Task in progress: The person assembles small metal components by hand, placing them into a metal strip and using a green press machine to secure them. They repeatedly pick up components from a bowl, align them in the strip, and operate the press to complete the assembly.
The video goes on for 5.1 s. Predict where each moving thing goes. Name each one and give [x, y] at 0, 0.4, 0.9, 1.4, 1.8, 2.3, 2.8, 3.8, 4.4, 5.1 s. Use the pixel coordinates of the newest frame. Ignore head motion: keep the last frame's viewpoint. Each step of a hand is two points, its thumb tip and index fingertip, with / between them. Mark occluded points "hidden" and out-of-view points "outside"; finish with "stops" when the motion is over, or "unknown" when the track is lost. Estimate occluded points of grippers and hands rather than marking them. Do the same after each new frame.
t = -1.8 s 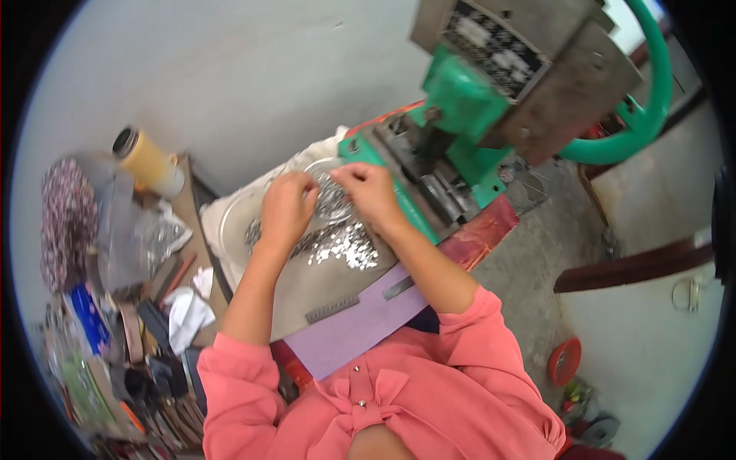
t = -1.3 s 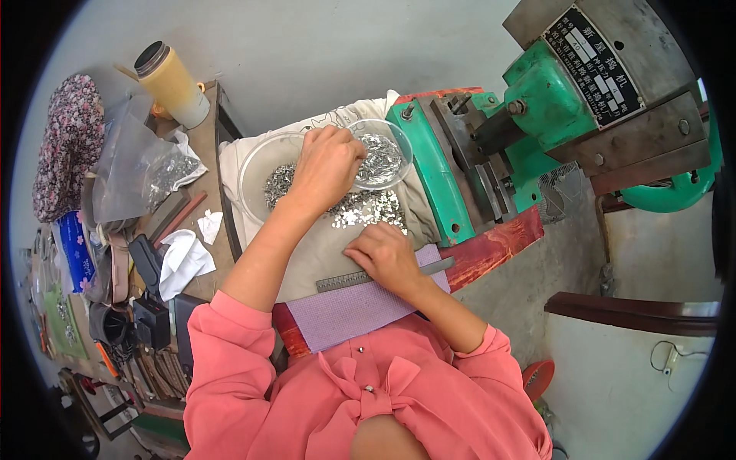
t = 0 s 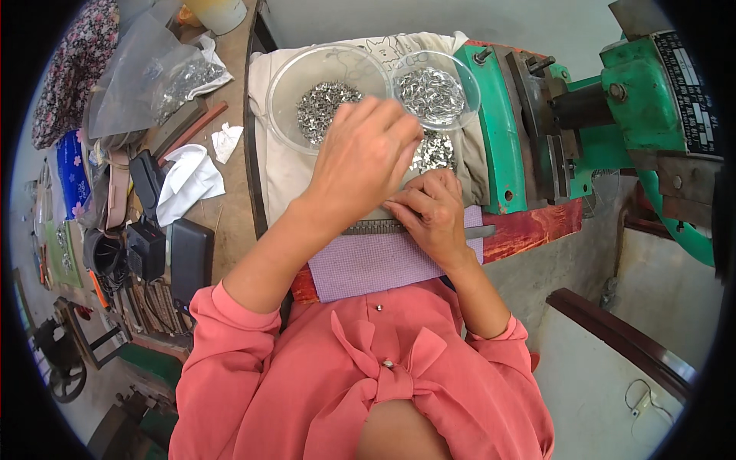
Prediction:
slotted metal jig strip: [375, 227] [375, 227] [360, 226] [353, 227] [353, 226] [354, 227] [358, 228] [370, 227] stops
left hand: [409, 145]/[411, 135] [348, 243]/[341, 221] [351, 242]/[339, 225] [352, 242]/[339, 230] unknown
right hand: [390, 206]/[396, 200] [384, 215]/[387, 208] [357, 220]/[362, 215] [353, 224]/[359, 218] [355, 226]/[359, 217] [357, 227]/[362, 217] [367, 227]/[372, 215] [381, 226]/[387, 215] unknown

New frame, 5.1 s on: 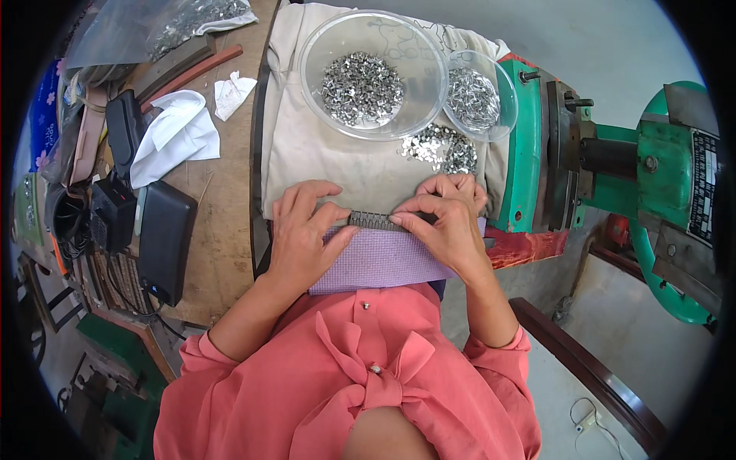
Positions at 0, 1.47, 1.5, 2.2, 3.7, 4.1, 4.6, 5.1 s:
slotted metal jig strip: [377, 221] [385, 222] [385, 222] [379, 221] [414, 227] stops
left hand: [347, 234]/[341, 217] [346, 234]/[340, 217] [346, 234]/[340, 217] [337, 215]/[339, 208] [353, 248]/[342, 235] [393, 247]/[378, 232] [417, 247]/[395, 223] [353, 194]/[363, 181]
right hand: [398, 224]/[404, 214] [414, 221]/[420, 215] [414, 221]/[420, 214] [396, 219]/[397, 209] [416, 240]/[417, 226] [409, 257]/[412, 244] [426, 257]/[432, 247] [488, 145]/[491, 132]

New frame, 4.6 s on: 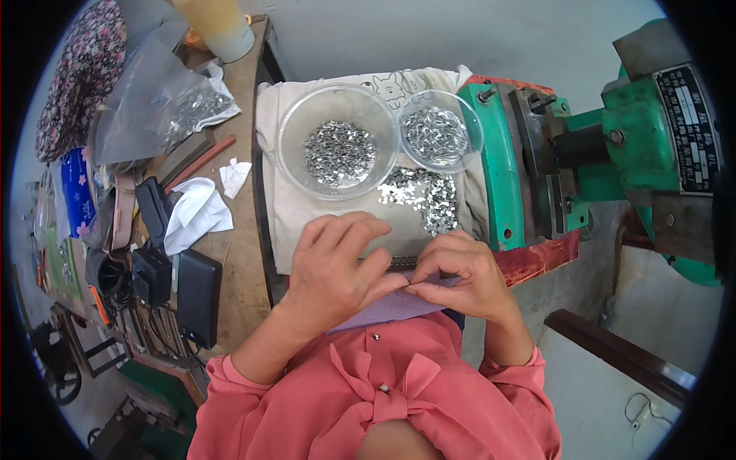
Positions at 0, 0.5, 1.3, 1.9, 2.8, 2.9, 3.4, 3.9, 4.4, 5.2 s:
slotted metal jig strip: [405, 263] [405, 263] [382, 267] [385, 265] [385, 267] [385, 267] [386, 267] [376, 262] [380, 263] [385, 277]
flat dark metal cover bar: hidden [467, 268] [466, 270] [467, 269] [468, 269] [469, 269] [455, 271] [379, 269] [383, 268] [387, 275]
left hand: [402, 281]/[377, 263] [339, 245]/[344, 233] [348, 282]/[341, 268] [352, 280]/[347, 268] [353, 282]/[348, 271] unknown
right hand: [416, 289]/[418, 279] [459, 175]/[459, 161] [478, 280]/[482, 258] [474, 279]/[480, 260] [473, 280]/[480, 263] [474, 281]/[480, 265] [459, 281]/[467, 266] [403, 276]/[402, 260] [403, 276]/[404, 254] [411, 283]/[416, 268]

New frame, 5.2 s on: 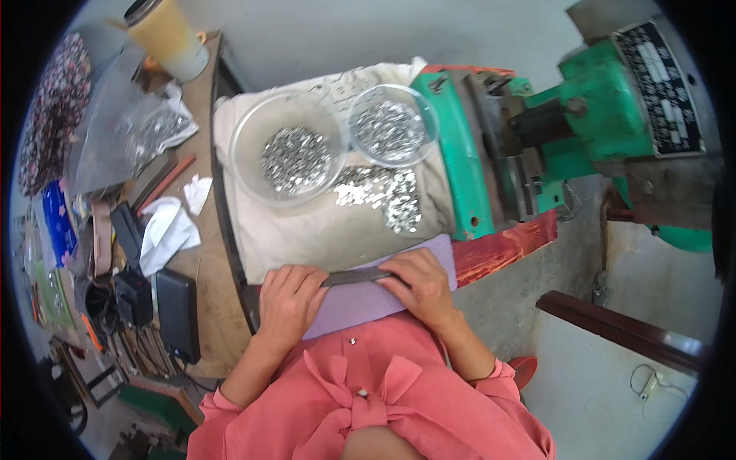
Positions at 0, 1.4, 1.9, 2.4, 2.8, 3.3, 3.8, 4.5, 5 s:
slotted metal jig strip: [354, 278] [523, 240] [510, 196] [517, 195] [515, 190] [515, 191] [517, 186] [513, 159] [512, 164]
flat dark metal cover bar: [355, 276] [524, 241] [511, 196] [519, 194] [516, 189] [515, 190] [517, 185] [513, 158] [512, 163]
steel sliding die holder: [516, 186] [516, 186] [516, 186] [516, 186] [516, 186] [515, 189] [517, 184] [515, 154] [514, 158]
left hand: [323, 292]/[323, 277] [516, 213]/[515, 206] [481, 215]/[508, 187] [480, 214]/[508, 187] [478, 229]/[499, 176] [492, 230]/[492, 158] [497, 218]/[494, 151] [495, 176]/[491, 114] [494, 178]/[489, 114]
right hand: [383, 282]/[385, 266] [516, 252]/[530, 245] [505, 232]/[519, 218] [524, 186]/[523, 180] [542, 187]/[540, 178] [668, 236]/[680, 239] unknown

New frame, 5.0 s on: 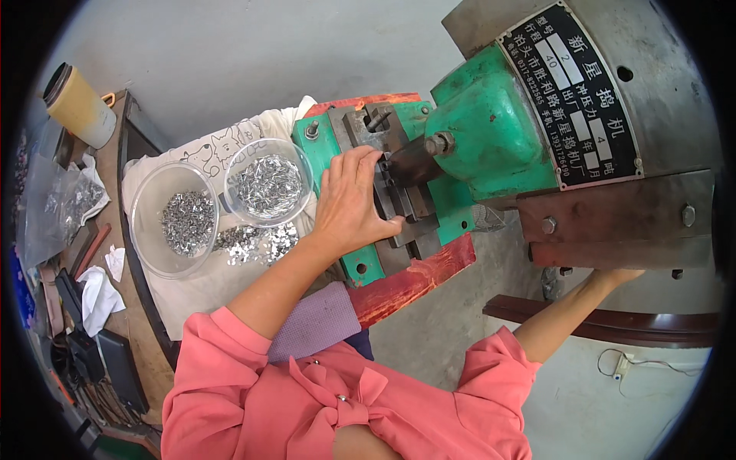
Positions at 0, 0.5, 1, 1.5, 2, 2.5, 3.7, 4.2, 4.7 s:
slotted metal jig strip: [405, 201] [402, 200] [403, 203] [405, 222] [406, 223] [406, 221] [330, 319] [261, 316] [269, 313]
flat dark metal cover bar: [405, 200] [402, 198] [403, 202] [405, 221] [406, 222] [407, 220] [330, 318] [257, 316] [323, 319]
steel sliding die holder: [405, 195] [403, 195] [403, 197] [403, 221] stops
left hand: [390, 216]/[377, 151] [390, 215]/[376, 152] [391, 218]/[378, 152] [390, 251]/[378, 187] [389, 255]/[374, 187] [394, 257]/[382, 184] [307, 323]/[315, 290] [259, 324]/[258, 304] [263, 337]/[258, 305]
right hand: [637, 242]/[645, 237] [681, 222]/[678, 216] [642, 244]/[646, 238] [672, 230]/[671, 221] [555, 231]/[574, 235] [424, 206]/[419, 199] [350, 329]/[362, 319] [284, 323]/[276, 309] [341, 323]/[336, 308]

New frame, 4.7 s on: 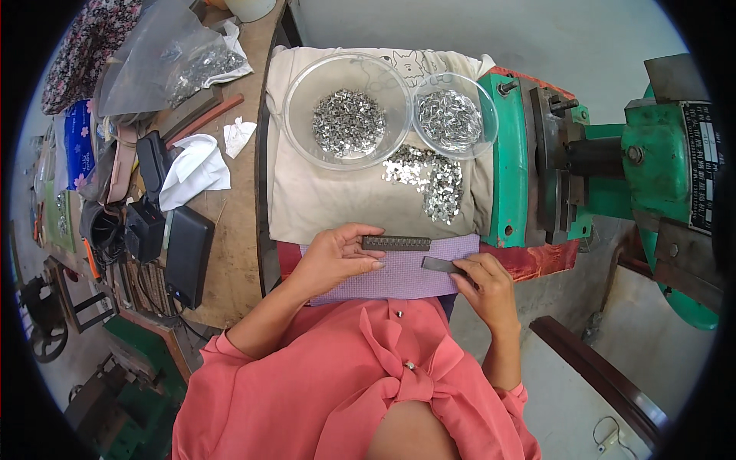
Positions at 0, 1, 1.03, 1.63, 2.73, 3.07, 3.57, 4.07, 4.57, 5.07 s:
slotted metal jig strip: [396, 243] [381, 244] [381, 245] [365, 142] [396, 247] [398, 246] [407, 250] stops
flat dark metal cover bar: [446, 267] hidden hidden [488, 265] stops
tiny silver metal piece: hidden hidden hidden hidden hidden hidden hidden [415, 196] [396, 247] [393, 247]
tiny silver metal piece: hidden hidden hidden hidden hidden hidden hidden [394, 173] [377, 214] [375, 214]
left hand: [377, 265]/[381, 231] [355, 225]/[377, 237] [356, 226]/[378, 238] [318, 160]/[342, 150] [367, 239]/[377, 249] [364, 240]/[361, 231] [391, 193]/[391, 180] [393, 189]/[390, 182] [372, 225]/[373, 215] [362, 223]/[367, 212]
right hand: [453, 277]/[457, 261] [403, 255]/[395, 231] [404, 255]/[395, 232] [441, 242]/[459, 207] [434, 266]/[444, 241] [422, 259]/[423, 240] [425, 215]/[429, 202] [419, 200]/[423, 195] [404, 256]/[407, 248] [396, 185]/[401, 180]

